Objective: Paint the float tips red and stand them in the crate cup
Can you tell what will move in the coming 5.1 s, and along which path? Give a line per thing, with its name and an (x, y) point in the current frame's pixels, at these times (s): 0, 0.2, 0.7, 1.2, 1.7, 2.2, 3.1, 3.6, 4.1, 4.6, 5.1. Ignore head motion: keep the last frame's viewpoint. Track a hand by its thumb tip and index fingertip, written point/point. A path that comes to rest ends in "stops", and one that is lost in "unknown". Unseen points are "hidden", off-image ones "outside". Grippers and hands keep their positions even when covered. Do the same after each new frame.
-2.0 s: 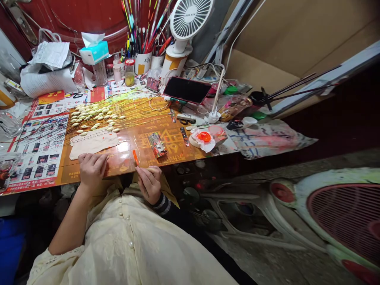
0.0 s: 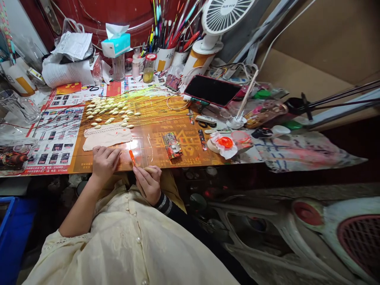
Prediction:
paintbrush with red-orange tip: (135, 167) (136, 167) (137, 169) (129, 169) (130, 169) (130, 169) (122, 170) (123, 172) (122, 170) (124, 172) (117, 172)
thin fishing float with cream body: (139, 167) (139, 167) (139, 168) (135, 168) (136, 167) (136, 167) (133, 169) (134, 171) (134, 169) (133, 171) (129, 169)
left hand: (119, 155)/(121, 151) (119, 155)/(121, 152) (115, 155)/(117, 151) (111, 156)/(114, 152) (111, 157)/(113, 152) (111, 156)/(113, 151) (109, 158)/(112, 152) stops
right hand: (137, 178)/(134, 169) (138, 178)/(134, 168) (138, 180)/(134, 171) (132, 179)/(125, 171) (132, 178)/(128, 170) (133, 179)/(130, 171) (126, 180)/(120, 171) (127, 182)/(122, 174) (126, 180)/(119, 172) (126, 183)/(121, 174) (122, 181)/(114, 174)

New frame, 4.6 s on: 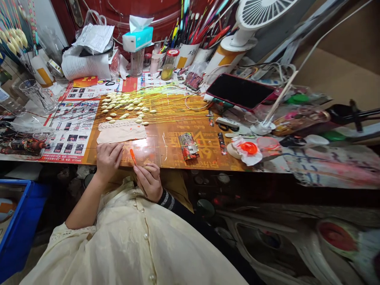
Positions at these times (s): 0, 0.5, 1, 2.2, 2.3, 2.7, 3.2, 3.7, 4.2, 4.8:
paintbrush with red-orange tip: (136, 166) (130, 166) (129, 166) (132, 168) (133, 169) (140, 169) (141, 170) (141, 178) (141, 181) (138, 183)
thin fishing float with cream body: (146, 166) (141, 165) (141, 165) (139, 161) (137, 157) (130, 140) (111, 147) (17, 178) outside outside
left hand: (121, 152)/(124, 144) (120, 153)/(123, 144) (120, 153)/(122, 144) (118, 151)/(121, 143) (117, 151)/(121, 143) (120, 148)/(124, 138) (110, 150)/(114, 145) (14, 188)/(19, 187) unknown
right hand: (137, 178)/(133, 168) (134, 176)/(127, 167) (133, 175)/(126, 166) (136, 179)/(129, 172) (137, 180)/(130, 173) (143, 178)/(139, 171) (143, 179)/(140, 172) (142, 182)/(139, 181) (142, 183)/(137, 181) (140, 185)/(133, 184)

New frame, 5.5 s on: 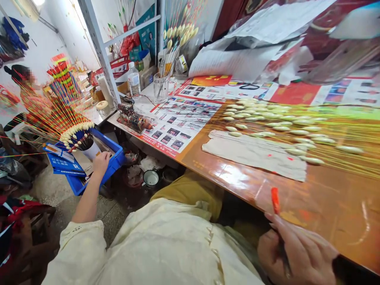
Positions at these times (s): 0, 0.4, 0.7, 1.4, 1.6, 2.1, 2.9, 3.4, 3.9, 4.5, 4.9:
paintbrush with red-orange tip: (278, 220) (301, 218) (346, 225) (368, 223) (374, 225) outside outside outside outside outside outside
thin fishing float with cream body: hidden hidden hidden (270, 128) (269, 129) (279, 127) (274, 169) (241, 160) (244, 163) (241, 160) (258, 150)
left hand: (109, 153)/(109, 155) (198, 146)/(201, 144) (227, 123)/(226, 121) (237, 131)/(234, 131) (245, 129)/(241, 130) (249, 125)/(241, 127) (208, 150)/(211, 150) (178, 138)/(189, 138) (180, 138)/(191, 137) (176, 136)/(187, 134) (251, 160)/(283, 152)
right hand: (270, 223)/(277, 218) (286, 231)/(302, 221) (325, 242)/(358, 233) (344, 241)/outside (348, 243)/outside (360, 244)/outside (364, 226)/outside (364, 229)/outside (366, 230)/outside (365, 230)/outside outside

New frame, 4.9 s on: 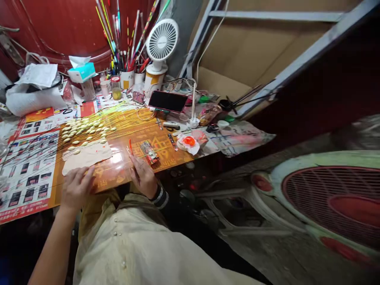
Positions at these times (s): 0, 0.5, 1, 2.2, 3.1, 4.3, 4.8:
paintbrush with red-orange tip: (133, 159) (144, 157) (219, 142) (222, 141) (220, 153) hidden hidden
left hand: (91, 179)/(94, 167) (120, 165)/(121, 159) stops
right hand: (132, 171)/(131, 157) (146, 168)/(143, 155) (221, 139)/(208, 140) (223, 137)/(213, 140) (223, 154)/(212, 148) unknown

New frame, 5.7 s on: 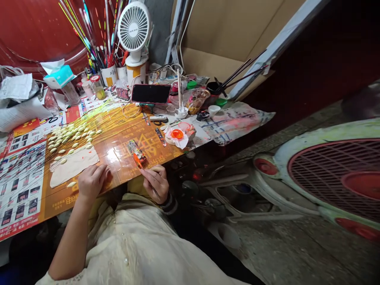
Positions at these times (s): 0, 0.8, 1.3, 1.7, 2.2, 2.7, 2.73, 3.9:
paintbrush with red-orange tip: (143, 170) (142, 169) (138, 175) (135, 174) (135, 174) (132, 178) (131, 178) (128, 178)
right hand: (145, 179)/(140, 171) (144, 177)/(141, 169) (141, 183)/(135, 176) (137, 183)/(132, 175) (137, 183)/(132, 174) (136, 187)/(129, 180) (136, 187)/(129, 180) (133, 188)/(127, 179)

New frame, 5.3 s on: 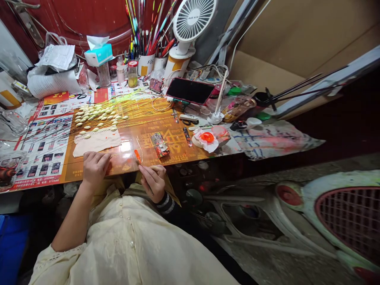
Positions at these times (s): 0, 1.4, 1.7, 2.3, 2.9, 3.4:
paintbrush with red-orange tip: (141, 166) (134, 168) (135, 169) (127, 171) (129, 172) (121, 174)
thin fishing float with cream body: (109, 167) (123, 167) (124, 168) (126, 170) (129, 171) (126, 172)
right hand: (144, 176)/(140, 166) (138, 178)/(134, 168) (139, 179)/(135, 170) (131, 180)/(125, 171) (132, 181)/(128, 172) (125, 183)/(119, 175)

